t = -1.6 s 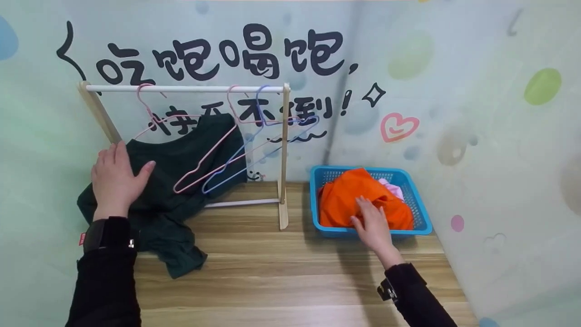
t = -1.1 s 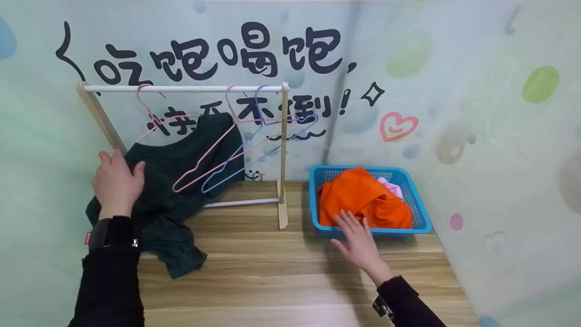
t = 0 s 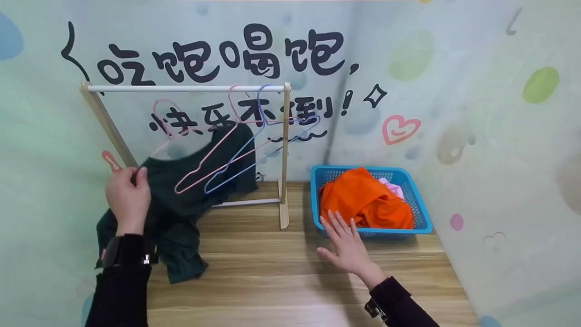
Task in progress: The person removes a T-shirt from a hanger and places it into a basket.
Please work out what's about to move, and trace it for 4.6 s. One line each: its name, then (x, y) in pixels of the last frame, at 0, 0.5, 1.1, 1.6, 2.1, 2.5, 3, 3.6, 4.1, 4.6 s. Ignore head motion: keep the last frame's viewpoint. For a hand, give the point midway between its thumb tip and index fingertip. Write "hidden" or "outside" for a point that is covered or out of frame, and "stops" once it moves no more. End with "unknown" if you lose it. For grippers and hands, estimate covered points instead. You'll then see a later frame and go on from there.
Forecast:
dark green T-shirt: (175, 195) (197, 216) (193, 217) (203, 219) (208, 213) (220, 212) (221, 211) (225, 216) (242, 232) (244, 238)
pink clothes hanger: (177, 147) (206, 194) (225, 214) (239, 222) (235, 220) (255, 224) (263, 227) (265, 212) (259, 193) (261, 201)
left hand: (141, 163) (180, 206) (210, 225) (225, 228) (214, 225) (233, 224) (239, 218) (198, 190) (200, 186) (218, 177)
right hand: (318, 227) (315, 228) (303, 229) (294, 222) (288, 213) (281, 216) (284, 219) (304, 207) (328, 200) (327, 203)

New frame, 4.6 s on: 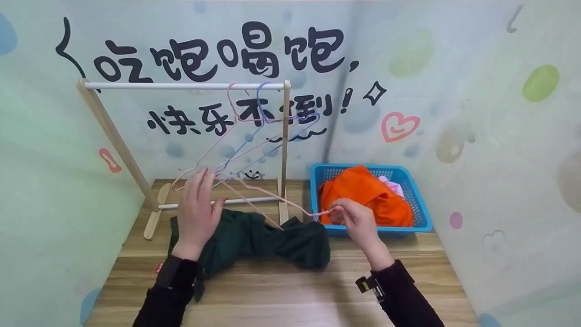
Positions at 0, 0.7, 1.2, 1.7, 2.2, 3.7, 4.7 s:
pink clothes hanger: (263, 202) (272, 218) (271, 216) (257, 205) (222, 176) (180, 131) (206, 145)
left hand: (219, 178) (234, 199) (213, 198) (182, 199) (144, 199) (128, 176) (152, 194)
right hand: (330, 202) (321, 202) (316, 223) (338, 214) (336, 215) (314, 212) (288, 234)

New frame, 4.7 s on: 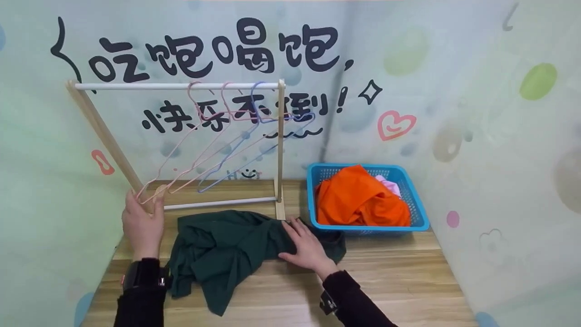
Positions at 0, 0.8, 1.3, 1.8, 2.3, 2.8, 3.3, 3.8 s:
dark green T-shirt: (243, 247) (246, 248) (254, 242) (312, 190) (353, 159) (347, 183) (344, 194) (345, 197)
left hand: (145, 187) (187, 215) (212, 221) (239, 227) (255, 228) (254, 230) (256, 232) (268, 228)
right hand: (280, 231) (288, 242) (292, 211) (346, 156) (397, 116) (373, 147) (328, 206) (330, 216)

